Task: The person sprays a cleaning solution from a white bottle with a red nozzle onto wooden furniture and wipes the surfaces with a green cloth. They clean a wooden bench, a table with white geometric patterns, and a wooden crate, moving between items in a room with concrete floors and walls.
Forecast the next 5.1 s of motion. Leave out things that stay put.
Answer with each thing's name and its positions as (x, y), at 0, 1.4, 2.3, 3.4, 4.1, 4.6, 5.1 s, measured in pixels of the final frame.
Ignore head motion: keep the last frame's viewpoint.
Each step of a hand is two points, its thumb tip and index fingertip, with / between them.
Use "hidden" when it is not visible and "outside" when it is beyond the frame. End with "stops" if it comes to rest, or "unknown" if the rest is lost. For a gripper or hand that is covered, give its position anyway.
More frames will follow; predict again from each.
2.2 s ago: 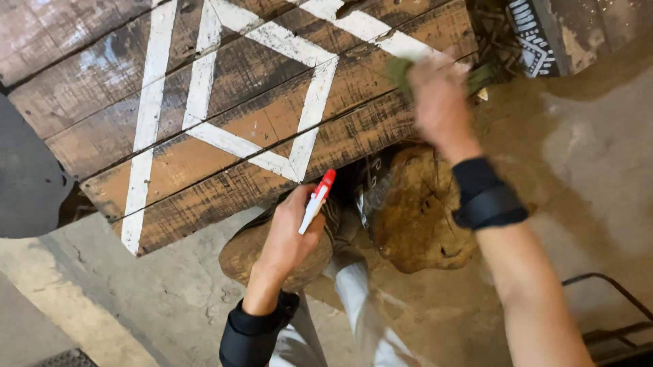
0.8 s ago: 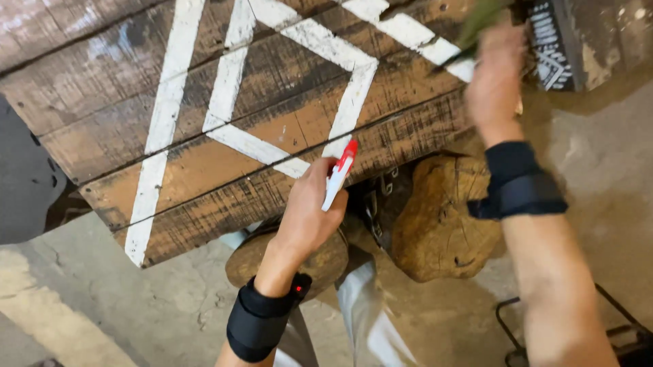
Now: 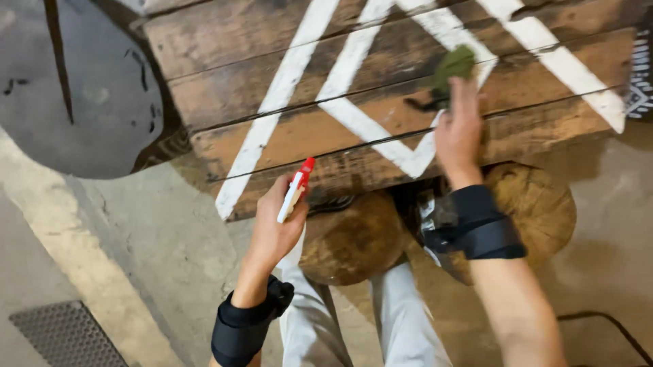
white spray bottle with red nozzle: (292, 196) (154, 183) (489, 88) (440, 92) (176, 88) (157, 86) (152, 86)
green cloth: (452, 69) (203, 64) (614, 4) (459, 2) (334, 27) (330, 16) (328, 11)
left hand: (298, 203)/(299, 182) (164, 185)/(160, 165) (485, 103)/(484, 83) (445, 103)/(438, 87) (181, 97)/(180, 78) (161, 90)/(161, 78) (151, 90)/(152, 81)
right hand: (450, 115)/(457, 77) (222, 105)/(203, 82) (588, 62)/(608, 14) (464, 30)/(452, 14) (338, 79)/(336, 35) (313, 78)/(329, 28) (306, 68)/(318, 20)

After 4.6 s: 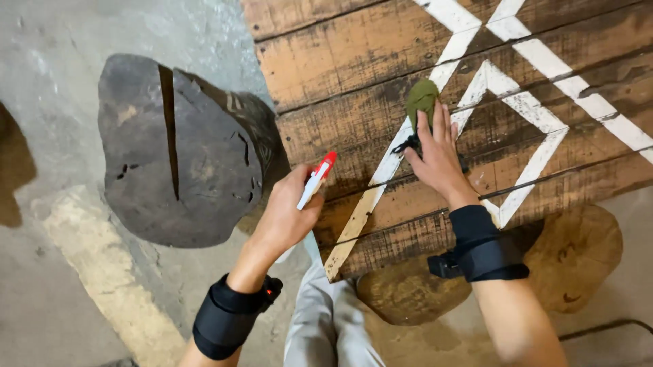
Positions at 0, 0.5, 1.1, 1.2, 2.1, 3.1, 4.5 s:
white spray bottle with red nozzle: (313, 186) (307, 185) (317, 172) (317, 173) (276, 236) (457, 189) (620, 111)
green cloth: (422, 101) (423, 98) (459, 39) (456, 39) (321, 173) (541, 77) outside
left hand: (317, 189)/(315, 177) (308, 189)/(305, 181) (326, 175)/(327, 160) (325, 175)/(327, 159) (282, 238)/(281, 222) (449, 200)/(447, 181) (619, 105)/outside
right hand: (406, 150)/(420, 110) (399, 143)/(414, 106) (463, 76)/(458, 52) (456, 77)/(455, 52) (360, 198)/(332, 181) (537, 116)/(542, 87) outside

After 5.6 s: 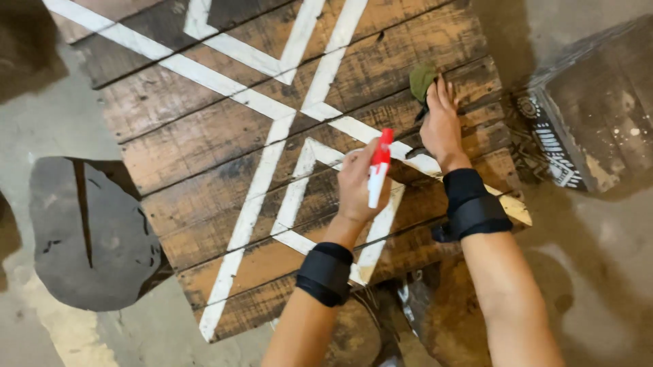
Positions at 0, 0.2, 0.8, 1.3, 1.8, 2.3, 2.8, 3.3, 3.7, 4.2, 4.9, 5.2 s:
white spray bottle with red nozzle: (377, 176) (365, 187) (113, 278) outside outside outside outside outside outside outside hidden outside
green cloth: (423, 84) (387, 103) (354, 199) (327, 278) outside outside outside outside outside outside outside outside
left hand: (384, 172)/(377, 142) (371, 187)/(369, 156) (124, 266)/(112, 244) outside outside outside outside outside outside outside unknown
right hand: (432, 111)/(432, 81) (389, 136)/(394, 103) (204, 253)/(190, 230) (334, 287)/(334, 271) outside outside outside outside outside outside outside outside

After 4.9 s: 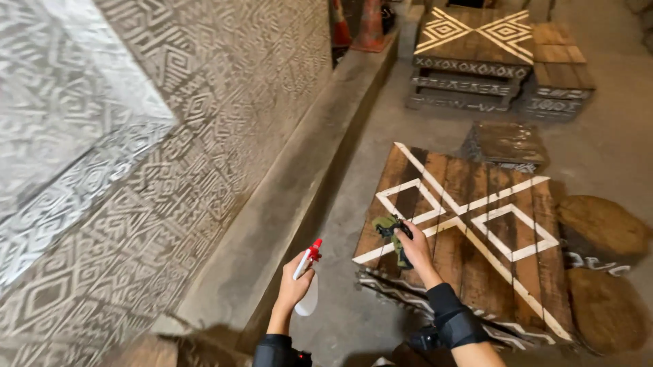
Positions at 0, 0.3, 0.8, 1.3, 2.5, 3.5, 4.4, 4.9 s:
white spray bottle with red nozzle: (304, 265) (311, 220) (313, 156) (351, 109) (395, 139) (383, 141) (384, 175) (386, 176)
green cloth: (392, 230) (398, 218) (395, 196) (419, 151) (407, 169) (396, 158) (382, 231) (406, 193)
left hand: (310, 271)/(316, 254) (315, 227)/(322, 216) (314, 160)/(323, 153) (351, 112)/(360, 107) (392, 140)/(402, 140) (383, 143)/(389, 142) (384, 175)/(391, 177) (384, 177)/(392, 180)
right hand: (396, 230)/(400, 221) (402, 213)/(408, 210) (399, 196)/(408, 192) (424, 151)/(431, 149) (403, 171)/(410, 173) (389, 163)/(394, 158) (371, 229)/(380, 233) (394, 189)/(405, 190)

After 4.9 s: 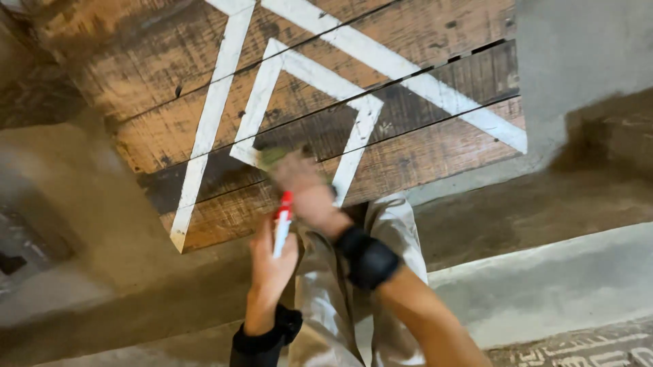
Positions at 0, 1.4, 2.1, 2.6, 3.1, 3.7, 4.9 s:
white spray bottle with red nozzle: (282, 230) (357, 195) (344, 179) (360, 178) (268, 218) (191, 233) (134, 263)
green cloth: (278, 160) (464, 105) (330, 124) (512, 50) (381, 98) (359, 112) (186, 175)
left hand: (286, 234)/(280, 211) (357, 199)/(358, 178) (344, 184)/(344, 164) (361, 184)/(363, 162) (268, 224)/(268, 209) (195, 237)/(192, 221) (138, 264)/(134, 250)
right hand: (286, 188)/(274, 166) (471, 129)/(481, 98) (351, 146)/(338, 120) (502, 80)/(519, 51) (366, 117)/(380, 101) (357, 129)/(366, 122) (213, 183)/(194, 169)

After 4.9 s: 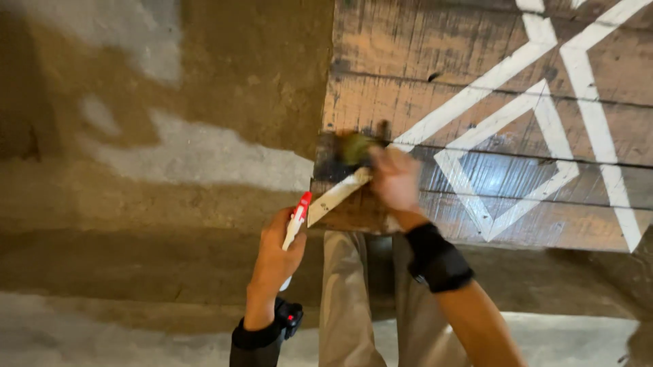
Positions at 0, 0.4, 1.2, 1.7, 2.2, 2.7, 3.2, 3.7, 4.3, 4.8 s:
white spray bottle with red nozzle: (295, 225) (297, 213) (305, 199) (326, 182) (363, 181) (530, 180) (529, 186) outside outside (566, 124)
green cloth: (355, 150) (327, 126) (330, 112) (369, 86) (431, 85) (649, 146) (473, 100) (629, 123) outside (587, 67)
left hand: (299, 228)/(299, 211) (303, 216)/(299, 195) (305, 205)/(303, 184) (328, 187)/(326, 166) (364, 185)/(364, 165) (529, 183)/(529, 174) (531, 189)/(533, 168) outside outside (570, 132)/(565, 106)
right hand: (379, 170)/(374, 149) (322, 148)/(316, 116) (306, 135)/(293, 118) (371, 112)/(370, 80) (435, 123)/(427, 95) (626, 163)/outside (471, 137)/(469, 115) (599, 152)/(621, 133) outside (588, 106)/(595, 77)

